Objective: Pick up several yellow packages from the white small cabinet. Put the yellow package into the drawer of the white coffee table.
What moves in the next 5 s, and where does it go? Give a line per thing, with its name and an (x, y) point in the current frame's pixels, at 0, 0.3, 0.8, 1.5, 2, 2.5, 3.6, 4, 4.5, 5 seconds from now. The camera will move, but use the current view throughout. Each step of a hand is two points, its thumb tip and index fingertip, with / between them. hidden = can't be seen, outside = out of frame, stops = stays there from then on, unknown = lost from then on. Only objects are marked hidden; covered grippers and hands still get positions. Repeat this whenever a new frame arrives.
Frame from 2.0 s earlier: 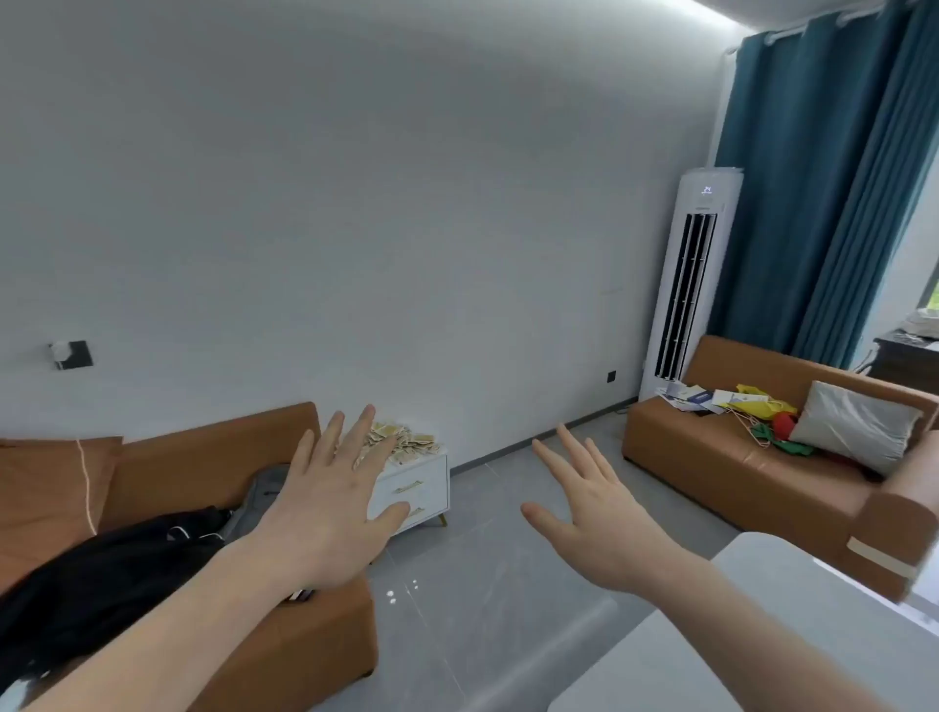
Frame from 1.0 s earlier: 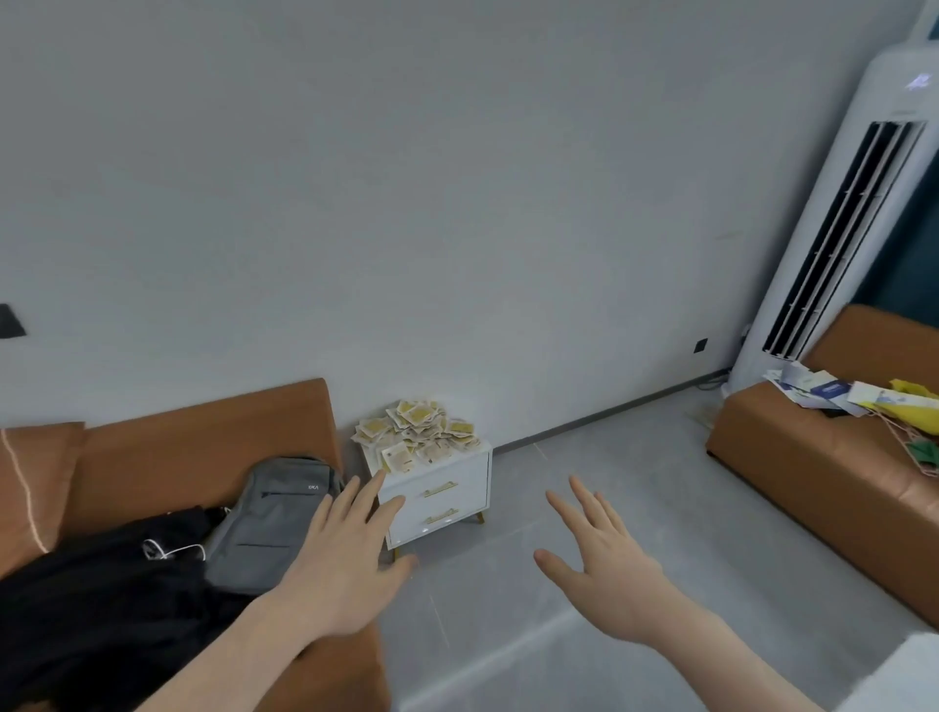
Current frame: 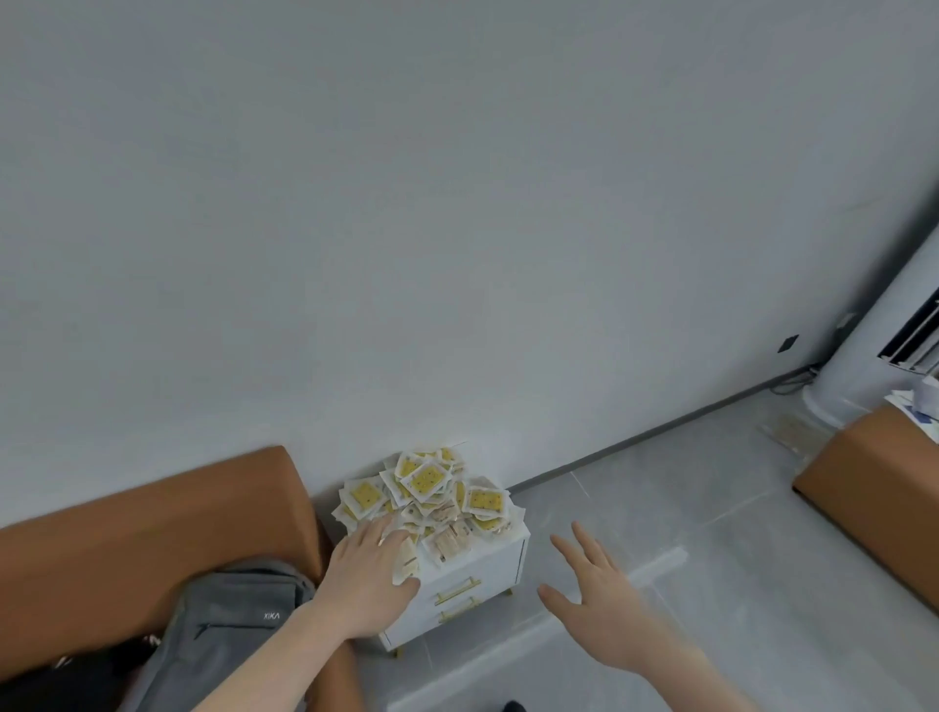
bunch of yellow packages: (424, 477) (424, 477) (424, 477) (429, 472) (433, 472) (421, 452) (450, 418) (502, 437) (609, 575) outside
stack of yellow packages: (484, 501) (484, 501) (484, 501) (483, 499) (485, 511) (486, 505) (534, 467) (574, 513) outside outside
left hand: (418, 572)/(407, 522) (408, 513)/(394, 478) (408, 448)/(402, 429) (434, 479)/(421, 452) (435, 481)/(427, 460) (420, 456)/(418, 457) (452, 418)/(451, 423) (503, 435)/(499, 444) (618, 574)/(622, 578) outside
right hand: (540, 580)/(555, 525) (509, 505)/(518, 473) (482, 461)/(494, 445) (477, 489)/(482, 478) (480, 499)/(496, 479) (480, 494)/(499, 478) (531, 452)/(531, 445) (564, 495)/(567, 486) outside outside

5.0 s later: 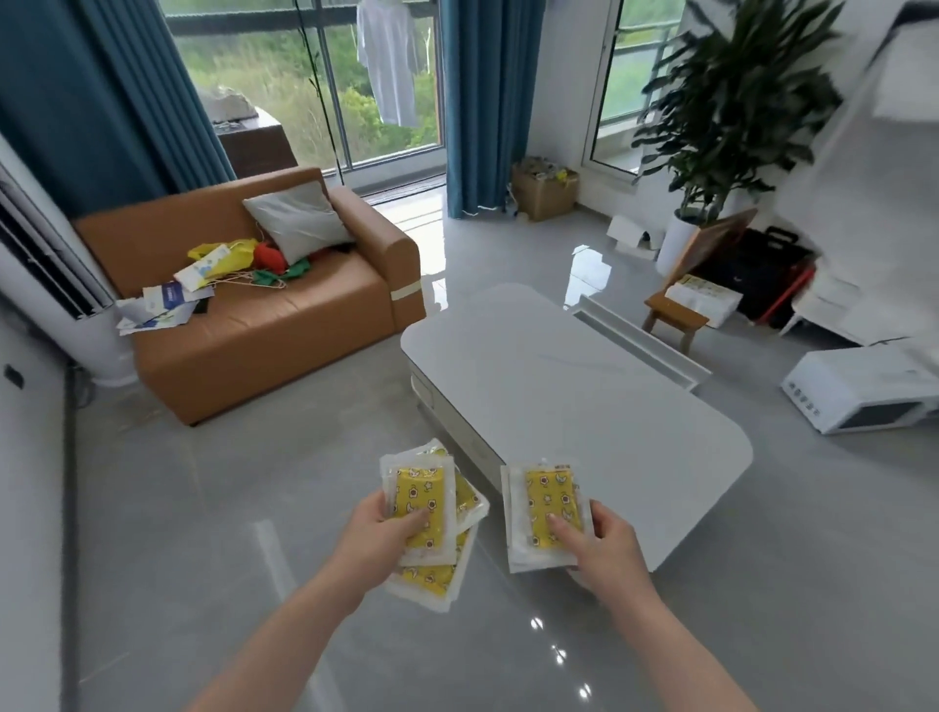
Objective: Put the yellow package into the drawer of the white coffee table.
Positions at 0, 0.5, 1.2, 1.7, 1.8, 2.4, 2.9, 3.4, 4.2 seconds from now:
bunch of yellow packages: (427, 518) (580, 425) (872, 369) (852, 334) (853, 324) (817, 283) (758, 288) (684, 317) (658, 373)
stack of yellow packages: (547, 512) (707, 425) outside outside outside (896, 259) (802, 247) (722, 271) (680, 320)
left hand: (425, 513)/(428, 503) (580, 418)/(579, 412) (870, 361)/(867, 356) (855, 330)/(844, 322) (852, 316)/(843, 311) (816, 277)/(809, 277) (760, 284)/(753, 286) (689, 313)/(681, 319) (667, 372)/(665, 377)
right hand: (550, 518)/(550, 512) (713, 429)/(711, 426) outside outside outside (908, 255)/(901, 254) (812, 244)/(808, 243) (729, 269)/(723, 268) (683, 317)/(679, 317)

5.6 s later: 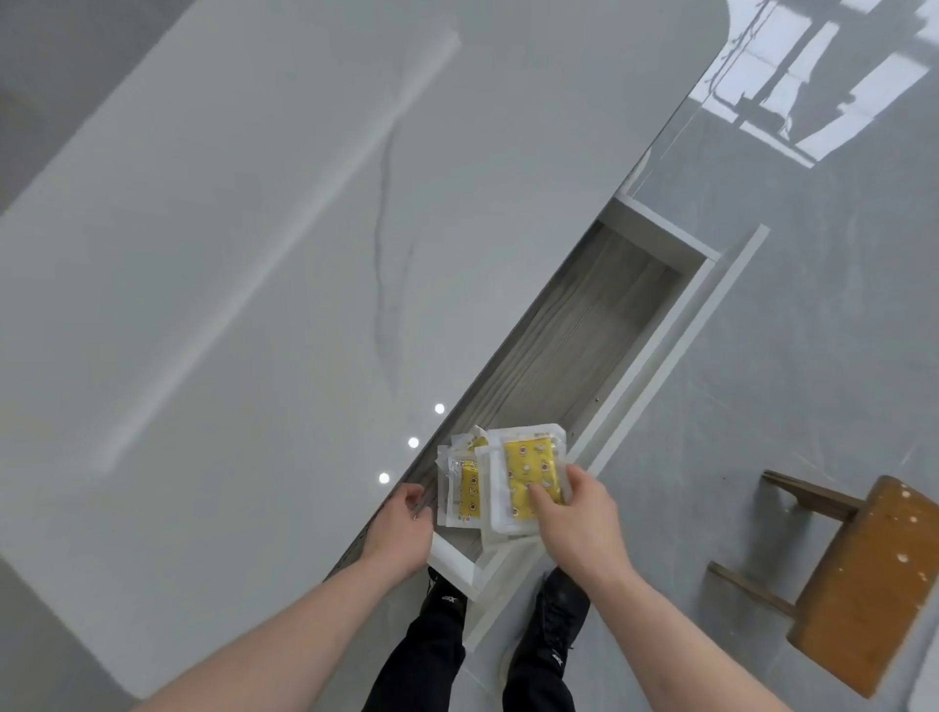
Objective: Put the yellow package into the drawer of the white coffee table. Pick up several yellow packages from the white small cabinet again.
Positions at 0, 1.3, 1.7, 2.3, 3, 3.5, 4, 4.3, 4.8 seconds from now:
stack of yellow packages: (525, 477) (484, 483) (497, 485) (476, 492) (476, 492) (476, 492) hidden hidden hidden
left hand: (425, 506)/(421, 486) (485, 479)/(436, 450) (500, 507)/(488, 433) (436, 662)/(465, 532) unknown
right hand: (533, 481)/(530, 474) (594, 540)/(562, 488) (638, 556)/(626, 518) outside/(711, 600) unknown

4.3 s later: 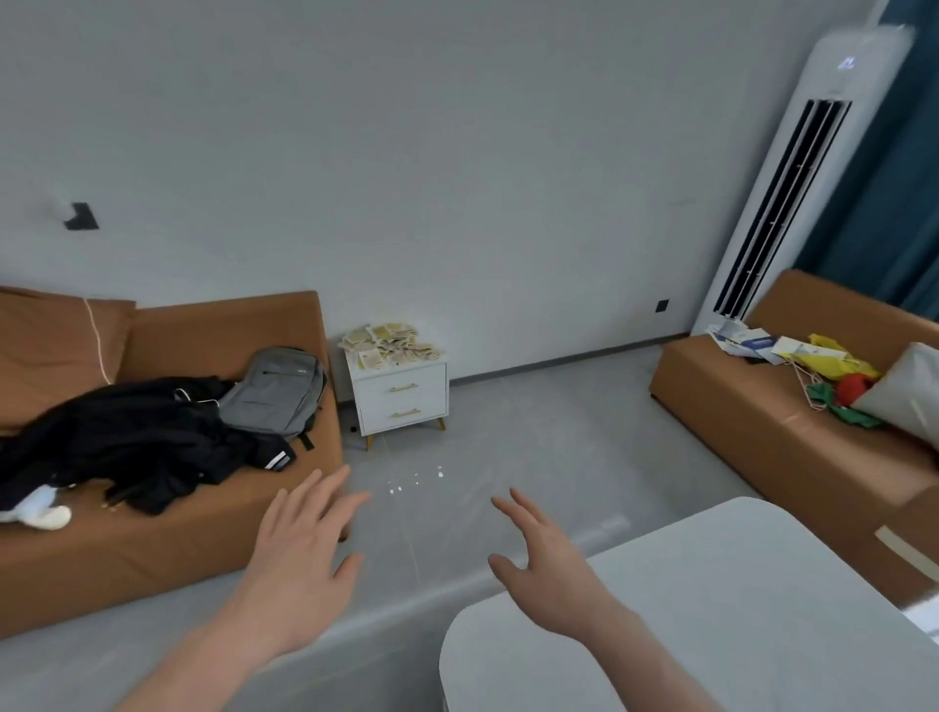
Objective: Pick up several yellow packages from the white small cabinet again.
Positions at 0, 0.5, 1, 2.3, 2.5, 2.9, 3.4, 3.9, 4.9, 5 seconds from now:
left hand: (359, 539)/(366, 481) (331, 397)/(338, 362) (333, 326)/(339, 305) (369, 293)/(371, 287) (372, 301)/(374, 296) (381, 330)/(383, 318) (383, 340)/(388, 326) (377, 326)/(389, 314) (386, 331)/(397, 323) (389, 330)/(398, 322)
right hand: (495, 552)/(495, 492) (435, 402)/(440, 367) (419, 337)/(426, 314) (418, 290)/(419, 286) (412, 298)/(412, 294) (412, 323)/(412, 319) (400, 333)/(399, 326) (397, 335)/(392, 334) (404, 335)/(394, 328) (409, 332)/(399, 324)

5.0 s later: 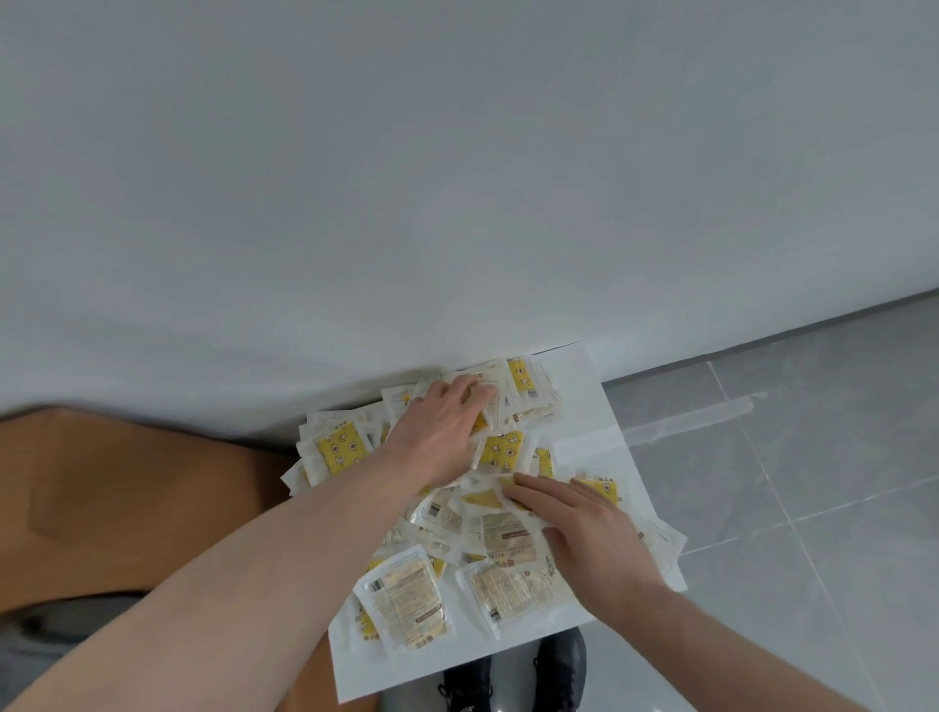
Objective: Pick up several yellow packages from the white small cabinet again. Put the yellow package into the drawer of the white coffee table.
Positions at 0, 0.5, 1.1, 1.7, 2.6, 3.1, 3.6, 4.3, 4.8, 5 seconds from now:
bunch of yellow packages: (472, 402) (480, 396) (447, 399) (655, 700) hidden hidden hidden hidden hidden hidden
yellow packages with printed beige backs: (515, 496) (609, 509) (620, 516) outside hidden hidden hidden hidden hidden hidden
left hand: (457, 437)/(488, 385) (504, 407)/(489, 384) (444, 402)/(462, 374) (633, 696)/(610, 582) unknown
right hand: (550, 521)/(506, 480) (631, 513)/(615, 517) (652, 526)/(635, 527) outside unknown

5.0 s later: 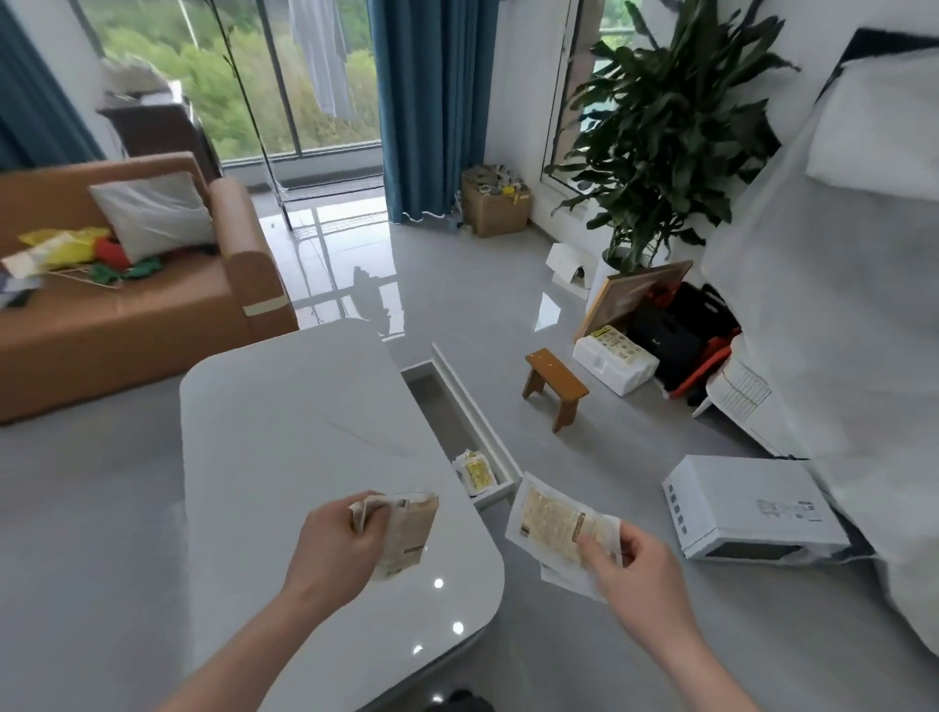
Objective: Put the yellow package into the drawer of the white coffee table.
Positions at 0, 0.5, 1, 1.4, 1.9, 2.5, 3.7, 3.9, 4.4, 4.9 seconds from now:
bunch of yellow packages: (402, 531) (522, 382) (538, 336) (519, 324) (467, 344) (457, 382) (451, 386) (449, 387) (447, 359) (447, 359)
yellow packages with printed beige backs: (562, 533) (618, 406) (599, 355) (562, 331) (513, 349) (492, 372) (491, 378) (485, 377) (466, 388) (446, 409)
left hand: (380, 506)/(395, 521) (479, 406)/(485, 417) (490, 382)/(500, 388) (483, 377)/(495, 378) (458, 388)/(464, 387) (452, 413)/(454, 415) (442, 421)/(442, 423) (444, 422)/(439, 422) (442, 392)/(451, 397) (440, 413)/(434, 408)
right hand: (580, 539)/(577, 536) (632, 408)/(631, 407) (608, 353)/(607, 350) (568, 327)/(567, 327) (518, 346)/(518, 345) (498, 368)/(498, 368) (496, 375)/(494, 374) (489, 374)/(488, 374) (473, 389)/(471, 390) (479, 396)/(475, 394)

